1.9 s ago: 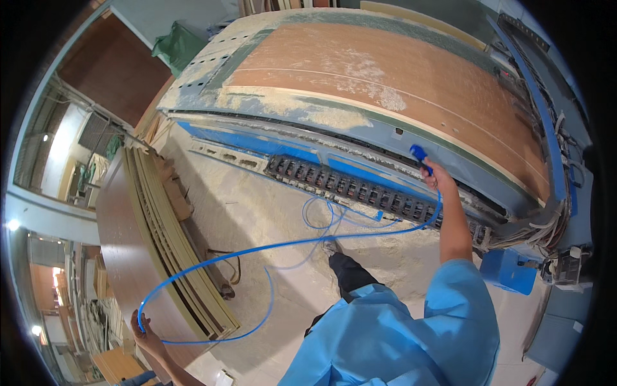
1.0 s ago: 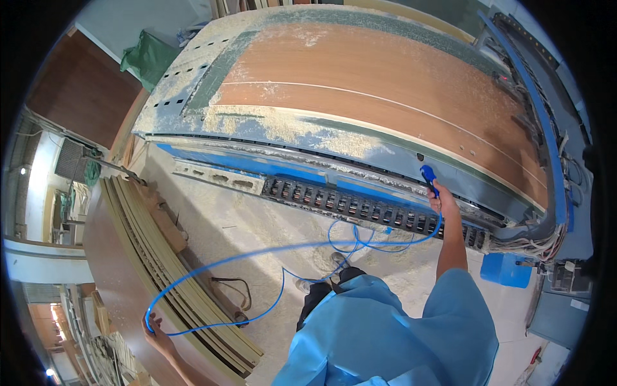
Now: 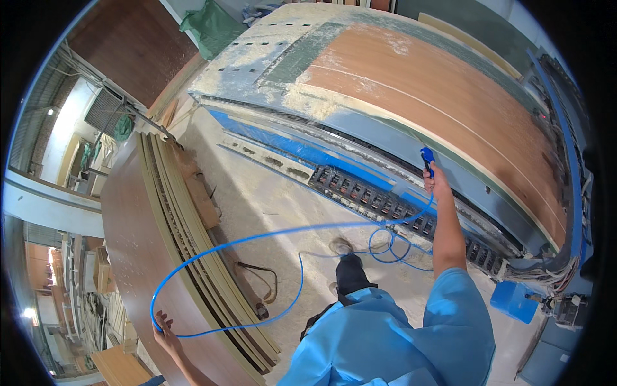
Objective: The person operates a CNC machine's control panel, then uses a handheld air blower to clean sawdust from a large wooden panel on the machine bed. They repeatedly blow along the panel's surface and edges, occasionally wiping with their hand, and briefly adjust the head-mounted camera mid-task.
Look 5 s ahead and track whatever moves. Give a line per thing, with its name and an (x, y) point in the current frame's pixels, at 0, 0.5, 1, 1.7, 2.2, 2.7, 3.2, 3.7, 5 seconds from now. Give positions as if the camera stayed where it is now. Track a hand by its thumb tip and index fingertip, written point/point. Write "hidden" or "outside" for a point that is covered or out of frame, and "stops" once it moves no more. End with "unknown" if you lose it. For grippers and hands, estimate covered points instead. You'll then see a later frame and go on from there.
blue air blow gun: (428, 159) (368, 119) (388, 137) (354, 104) (452, 110) (422, 77) (459, 182) (503, 361) hidden
blue air hose: (265, 235) (239, 213) (249, 198) (216, 146) (243, 100) (254, 114) (294, 171) (418, 250) (478, 351)
left hand: (157, 316)/(161, 312) (143, 269)/(147, 266) (148, 254)/(152, 256) (139, 237)/(144, 238) (143, 227)/(150, 228) (161, 226)/(168, 228) (170, 261)/(178, 257) (241, 298)/(246, 290) (447, 384)/(445, 376)
right hand: (430, 160)/(425, 171) (372, 119)/(369, 131) (393, 138)/(391, 152) (360, 105)/(354, 119) (450, 110)/(437, 108) (430, 80)/(423, 88) (465, 194)/(452, 207) (497, 369)/(485, 368) unknown

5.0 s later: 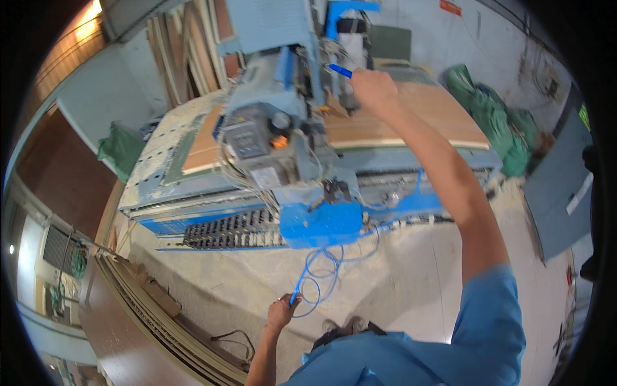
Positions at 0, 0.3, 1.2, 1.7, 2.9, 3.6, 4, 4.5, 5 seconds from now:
blue air blow gun: (342, 71) (430, 144) (499, 166) (487, 156) (445, 135) (450, 138) (412, 138) (407, 124) (380, 125)
blue air hose: (308, 265) (328, 243) (422, 194) (429, 186) (448, 199) (421, 195) (407, 198) (394, 182) (385, 180)
left hand: (300, 300)/(299, 297) (312, 295)/(311, 296) (398, 247)/(395, 252) (414, 210)/(411, 214) (444, 217)/(443, 222) (426, 237)/(426, 241) (413, 237)/(415, 240) (401, 216)/(401, 222) (394, 215)/(395, 220)
right hand: (353, 88)/(360, 88) (433, 152)/(440, 154) (499, 167)/(497, 176) (486, 157)/(483, 162) (449, 135)/(451, 142) (449, 139)/(445, 141) (415, 139)/(417, 144) (406, 125)/(404, 128) (383, 124)/(385, 130)

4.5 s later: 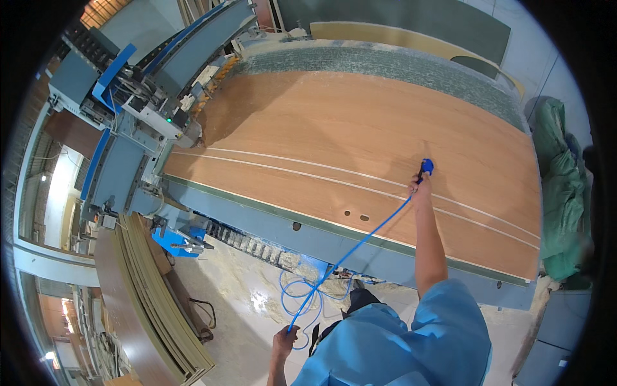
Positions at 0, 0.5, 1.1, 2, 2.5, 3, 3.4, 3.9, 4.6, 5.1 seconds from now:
blue air blow gun: (425, 169) (372, 157) (428, 262) (351, 170) (319, 128) (275, 142) (280, 184) (410, 269) (498, 327) (521, 300)
blue air hose: (337, 265) (327, 255) (337, 330) (276, 257) (247, 210) (257, 233) (292, 278) (326, 336) (432, 303) (465, 309)
left hand: (294, 327)/(298, 329) (289, 320)/(292, 323) (267, 335)/(265, 330) (217, 303)/(219, 305) (228, 283)/(228, 287) (233, 296)/(235, 301) (242, 305)/(242, 307) (271, 321)/(273, 322) (371, 332)/(369, 330) (438, 323)/(436, 323)
right hand: (423, 169)/(415, 174) (378, 157)/(376, 168) (436, 266)/(430, 279) (354, 174)/(350, 181) (320, 129)/(315, 135) (279, 141)/(282, 150) (284, 182)/(292, 192) (409, 275)/(404, 285) (495, 328)/(486, 331) (520, 303)/(512, 308)

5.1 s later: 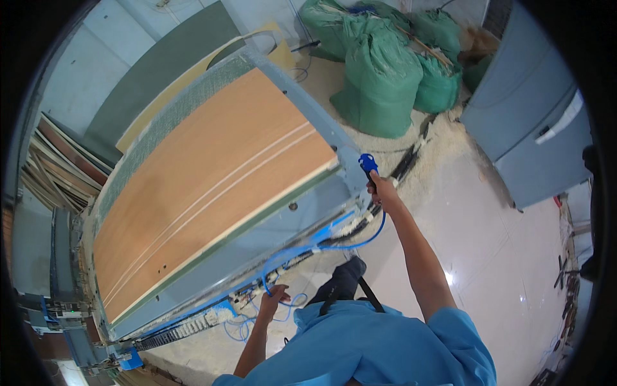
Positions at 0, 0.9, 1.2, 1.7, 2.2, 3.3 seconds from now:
blue air blow gun: (369, 166) (286, 78) (277, 74) (336, 126) (354, 110) (210, 96)
blue air hose: (313, 247) (317, 139) (318, 139) (393, 174) (399, 188) (256, 144)
left hand: (283, 289)/(288, 289) (310, 139)/(292, 134) (311, 137)/(294, 132) (318, 128)/(303, 128) (412, 223)/(402, 223) (293, 157)/(285, 166)
right hand: (373, 171)/(369, 186) (289, 79)/(289, 88) (279, 76)/(282, 83) (342, 125)/(352, 134) (361, 110)/(364, 122) (212, 92)/(210, 98)

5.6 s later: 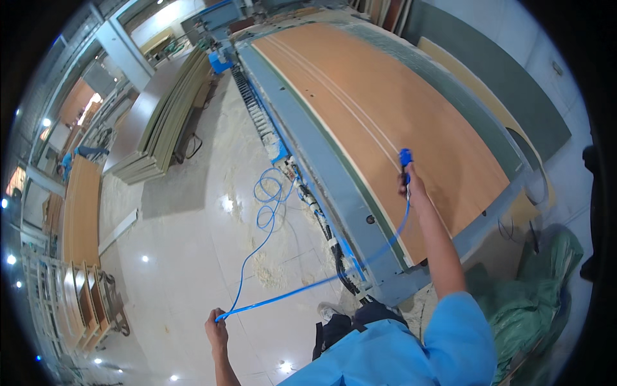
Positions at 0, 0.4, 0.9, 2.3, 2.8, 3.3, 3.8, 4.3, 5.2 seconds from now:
blue air blow gun: (406, 160) (347, 153) (312, 97) (433, 94) (399, 64) (368, 45) (356, 35) (349, 31) (436, 104)
blue air hose: (294, 291) (252, 247) (221, 163) (351, 67) (333, 60) (310, 60) (304, 59) (300, 62) (361, 77)
left hand: (221, 310)/(226, 312) (183, 297)/(189, 303) (144, 217)/(151, 225) (322, 80)/(328, 74) (320, 83)/(327, 77) stops
right hand: (415, 164)/(406, 177) (354, 154)/(347, 171) (314, 97)/(306, 110) (437, 93)/(431, 94) (403, 63)/(399, 67) (371, 44)/(366, 47) (358, 35)/(353, 38) (347, 33)/(349, 39) (430, 103)/(431, 113)

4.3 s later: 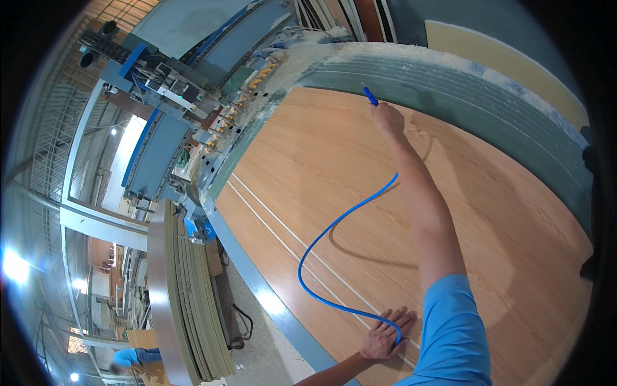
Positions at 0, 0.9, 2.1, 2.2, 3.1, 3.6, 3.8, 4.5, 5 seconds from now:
blue air blow gun: (370, 96) (581, 252) outside outside outside outside outside (412, 242) (289, 229)
blue air hose: (323, 233) (453, 214) (280, 382) (292, 379) outside (288, 372) (283, 371) (251, 300) (237, 305)
left hand: (406, 340)/(413, 316) (399, 327)/(407, 308) (209, 385)/(211, 381) outside/(210, 385) (224, 383)/(228, 380) (227, 382)/(231, 379) (224, 384)/(228, 381) outside outside
right hand: (370, 104)/(379, 113) (574, 257)/(571, 265) outside outside outside outside outside (420, 242)/(400, 250) (292, 224)/(294, 240)

